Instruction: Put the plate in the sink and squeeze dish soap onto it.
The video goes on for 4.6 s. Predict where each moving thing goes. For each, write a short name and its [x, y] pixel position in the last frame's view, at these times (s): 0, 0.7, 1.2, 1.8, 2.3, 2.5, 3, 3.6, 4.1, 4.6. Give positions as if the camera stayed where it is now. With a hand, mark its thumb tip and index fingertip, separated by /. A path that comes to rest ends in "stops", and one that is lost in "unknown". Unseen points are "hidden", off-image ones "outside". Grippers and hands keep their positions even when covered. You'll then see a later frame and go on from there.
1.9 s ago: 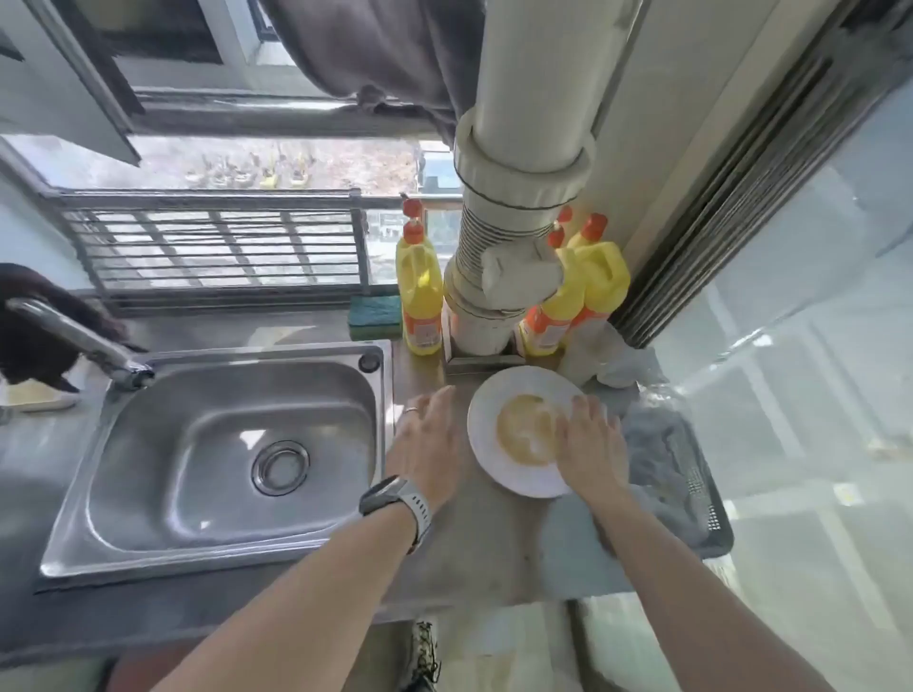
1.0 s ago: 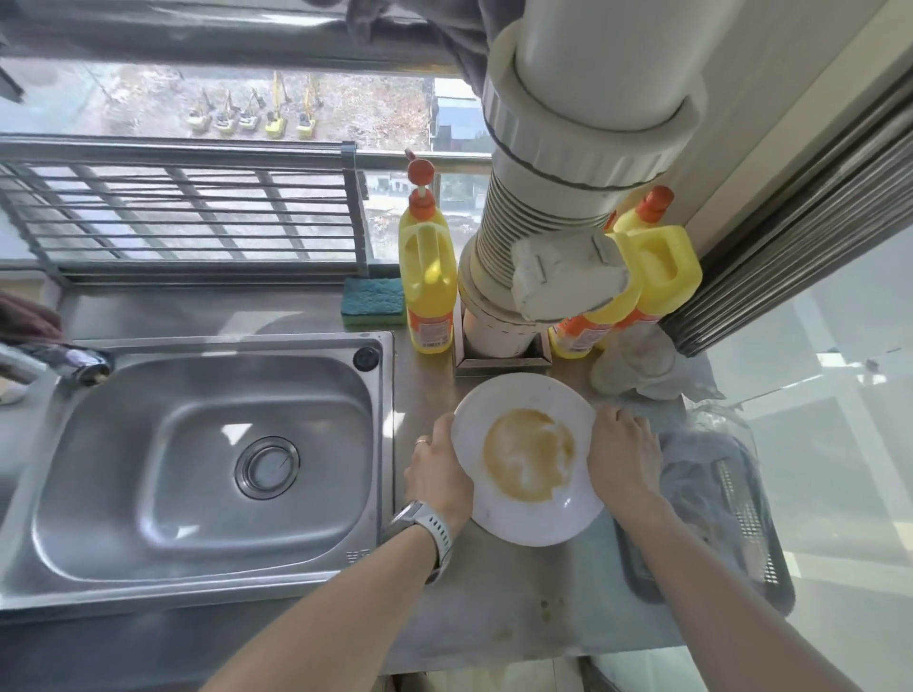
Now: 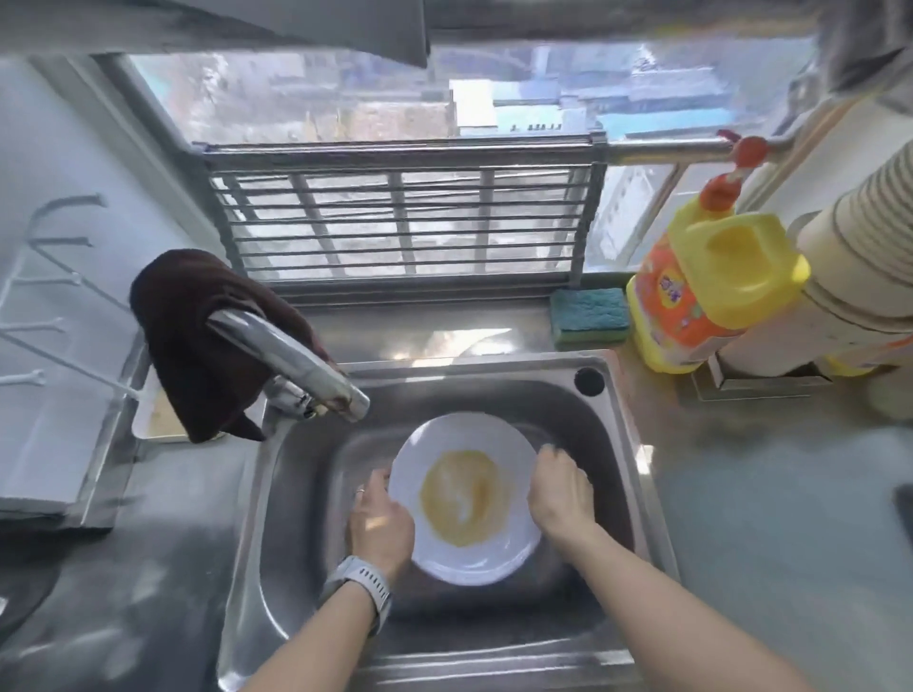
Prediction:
white round plate: [465, 498] [492, 496] [500, 496] stops
yellow dish soap bottle with red pump: [706, 285] [706, 285] [706, 285] [700, 296] [647, 425] [496, 505] [384, 567] [402, 557] stops
left hand: [389, 510]/[398, 475] [428, 518]/[426, 477] [649, 368]/[640, 357] [826, 270]/[783, 264] [757, 457]/[760, 392] [477, 576]/[499, 513] [323, 644]/[344, 603] [371, 590]/[355, 601] [373, 589]/[362, 597] [374, 609]/[363, 618]
right hand: [553, 473]/[546, 458] [570, 467]/[555, 455] [724, 424]/[726, 407] outside outside/[893, 233] [685, 417]/[639, 391] [415, 572]/[456, 519] [422, 532]/[421, 530] [427, 527]/[429, 528] [426, 541]/[430, 545]

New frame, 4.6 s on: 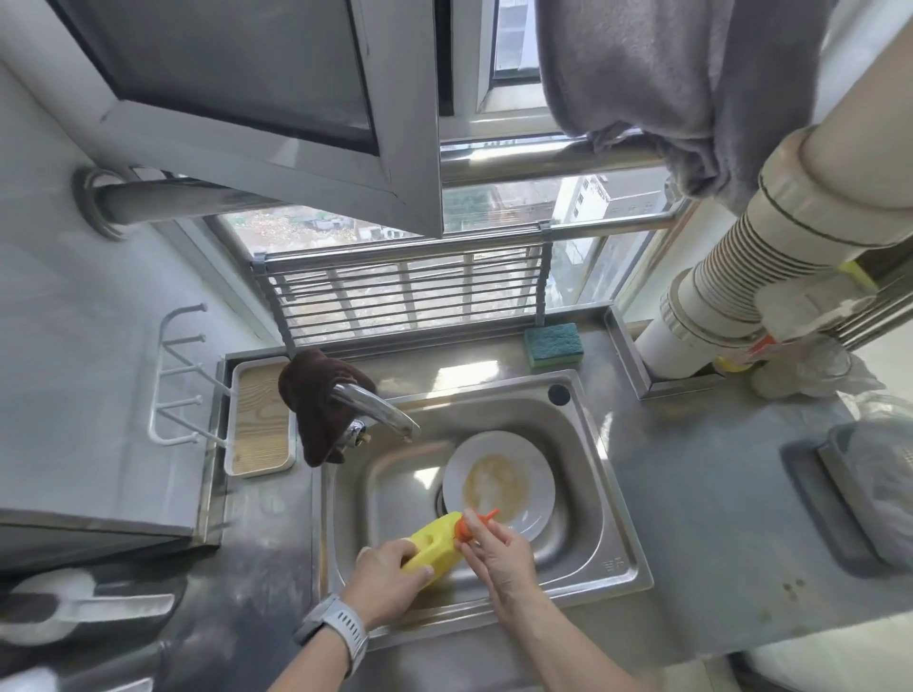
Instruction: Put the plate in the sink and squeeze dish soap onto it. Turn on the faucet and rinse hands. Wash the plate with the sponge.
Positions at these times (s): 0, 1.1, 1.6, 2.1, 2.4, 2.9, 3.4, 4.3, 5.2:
yellow dish soap bottle with red pump: [434, 548] [729, 431] [779, 389] [732, 399] stops
green sponge: [553, 345] [553, 345] [553, 345] [553, 345] [553, 345] [553, 345] [553, 345] [553, 345] [541, 398]
left hand: [430, 567]/[423, 575] [748, 534]/[761, 530] [605, 531]/[614, 539] [452, 516]/[461, 527] [368, 481]/[361, 447] [335, 474]/[336, 465] [322, 512]/[327, 479] [419, 514]/[407, 497] [454, 513]/[443, 516]
right hand: [460, 518]/[460, 524] [797, 423]/[772, 396] [896, 386]/[850, 352] [626, 472]/[641, 461] [374, 473]/[372, 498] [354, 431]/[356, 436] [360, 432]/[360, 435] [529, 452]/[531, 449] [546, 421]/[552, 386]

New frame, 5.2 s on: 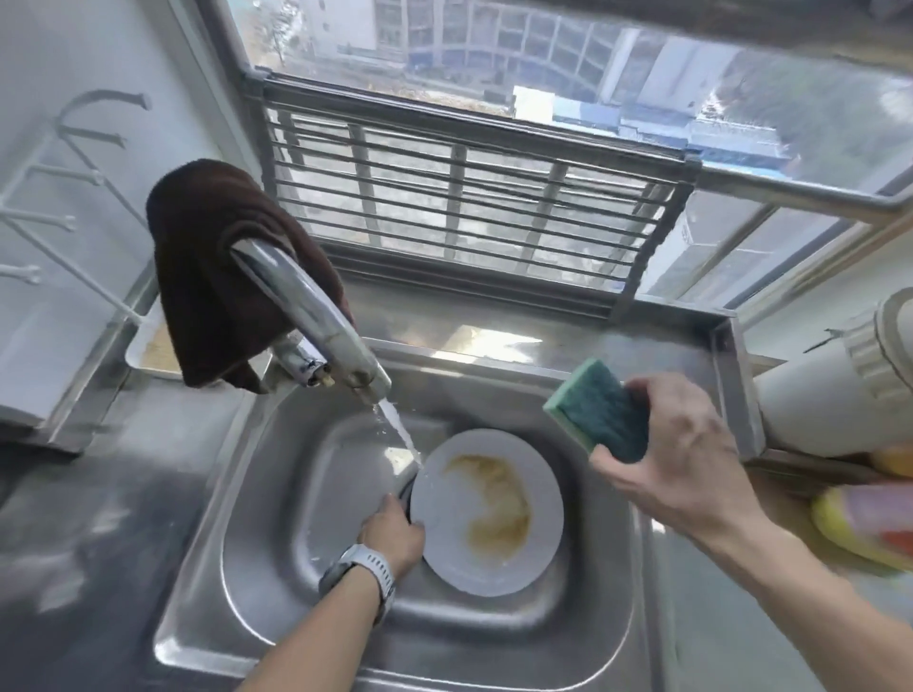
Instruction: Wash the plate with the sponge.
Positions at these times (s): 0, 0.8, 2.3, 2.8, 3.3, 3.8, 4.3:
white round plate: [486, 511] [473, 535] [477, 532] [468, 527] [466, 524] [466, 527] [454, 547]
green sponge: [599, 411] [461, 479] [464, 534] [439, 496] [490, 494] [476, 541] [424, 498]
left hand: [416, 523]/[402, 520] [406, 534]/[398, 524] [402, 532]/[409, 512] [394, 512]/[398, 510] [398, 519]/[406, 512] [404, 522]/[419, 501] [405, 533]/[409, 506]
right hand: [596, 448]/[623, 399] [460, 499]/[458, 453] [463, 542]/[459, 508] [447, 498]/[438, 476] [493, 501]/[494, 470] [472, 546]/[471, 510] [410, 504]/[415, 469]

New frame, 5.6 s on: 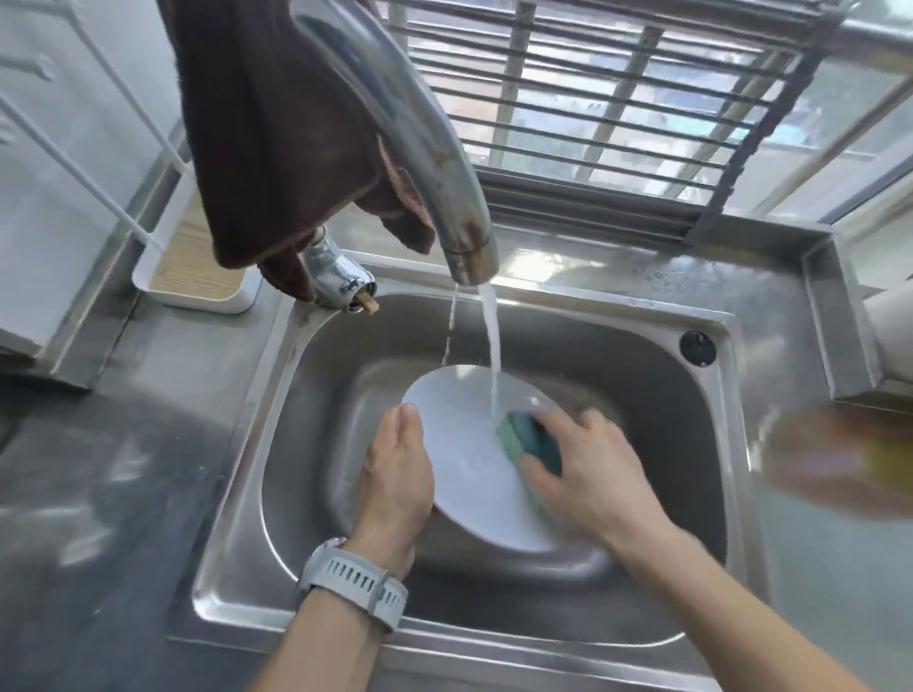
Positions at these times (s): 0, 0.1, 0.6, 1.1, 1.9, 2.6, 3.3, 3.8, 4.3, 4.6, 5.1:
white round plate: [485, 458] [510, 456] [524, 458] [501, 442] [504, 461] [477, 447] [506, 451] [497, 449] [505, 473] [513, 471] [477, 460]
green sponge: [529, 444] [482, 479] [469, 399] [540, 407] [487, 377] [500, 519] [453, 467] [478, 443] [489, 412] [451, 408] [497, 419]
left hand: [411, 395]/[439, 416] [416, 401]/[448, 418] [416, 394]/[450, 400] [407, 384]/[438, 386] [399, 398]/[423, 389] [374, 413]/[403, 420] [385, 397]/[437, 409] [415, 413]/[428, 399] [417, 418]/[442, 422] [415, 418]/[446, 427] [391, 415]/[415, 418]
right hand: [521, 449]/[527, 405] [477, 482]/[476, 428] [462, 412]/[462, 367] [536, 416]/[544, 373] [485, 388]/[501, 351] [493, 548]/[488, 482] [432, 484]/[437, 429] [472, 456]/[475, 405] [477, 425]/[483, 385] [446, 428]/[452, 381] [492, 430]/[499, 392]

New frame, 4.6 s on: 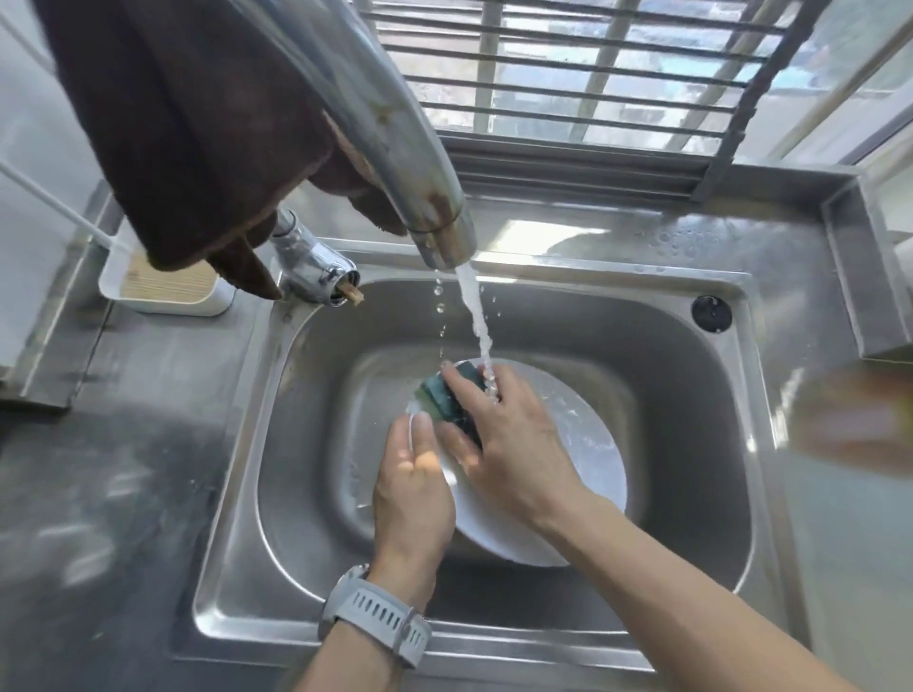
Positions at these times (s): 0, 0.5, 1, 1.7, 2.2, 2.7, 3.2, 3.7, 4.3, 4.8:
white round plate: [521, 461] [481, 451] [492, 430] [524, 441] [495, 443] [516, 477] [488, 452] [461, 418] [516, 457] [497, 474]
green sponge: [451, 398] [500, 406] [486, 469] [428, 451] [572, 434] [474, 371] [620, 430] [563, 454] [472, 419] [508, 364]
left hand: [413, 412]/[446, 419] [388, 412]/[413, 412] [394, 403]/[415, 398] [377, 390]/[455, 417] [435, 434]/[438, 415] [453, 466]/[471, 442] [413, 429]/[403, 418] [393, 369]/[468, 400] [430, 391]/[489, 420] [447, 398]/[461, 482]
right hand: [447, 420]/[450, 369] [496, 418]/[501, 377] [484, 487]/[488, 426] [418, 468]/[414, 407] [562, 443]/[565, 397] [467, 385]/[471, 336] [577, 437]/[621, 379] [537, 453]/[570, 436] [455, 425]/[461, 354] [490, 355]/[500, 304]

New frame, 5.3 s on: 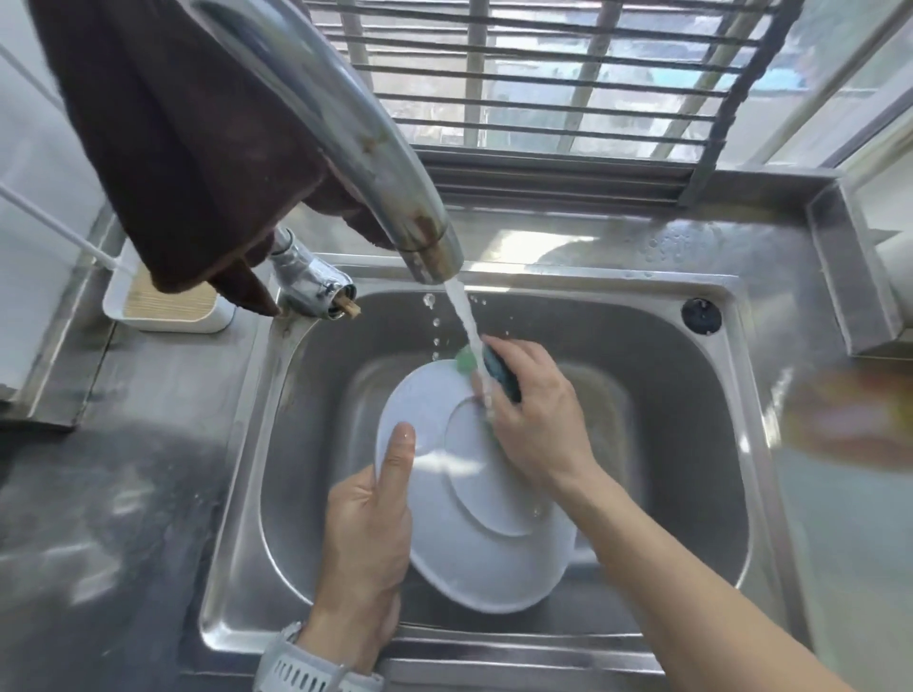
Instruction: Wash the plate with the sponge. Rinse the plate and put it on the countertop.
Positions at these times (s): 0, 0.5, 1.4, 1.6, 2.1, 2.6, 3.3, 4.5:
white round plate: [476, 485] [429, 444] [464, 414] [456, 421] [488, 479] [481, 464] [492, 455] [466, 435]
green sponge: [489, 371] [535, 428] [433, 487] [531, 461] [433, 392] [583, 391] [602, 420] [602, 420]
left hand: [415, 416]/[446, 474] [359, 409]/[395, 423] [384, 397]/[451, 428] [384, 413]/[415, 413] [416, 431]/[447, 433] [413, 429]/[443, 434] [428, 421]/[461, 423] [456, 479]/[465, 470]
right hand: [478, 372]/[479, 339] [523, 419]/[533, 390] [424, 501]/[412, 458] [519, 472]/[520, 414] [417, 404]/[423, 358] [572, 400]/[595, 381] [470, 370]/[467, 338] [377, 418]/[418, 327]

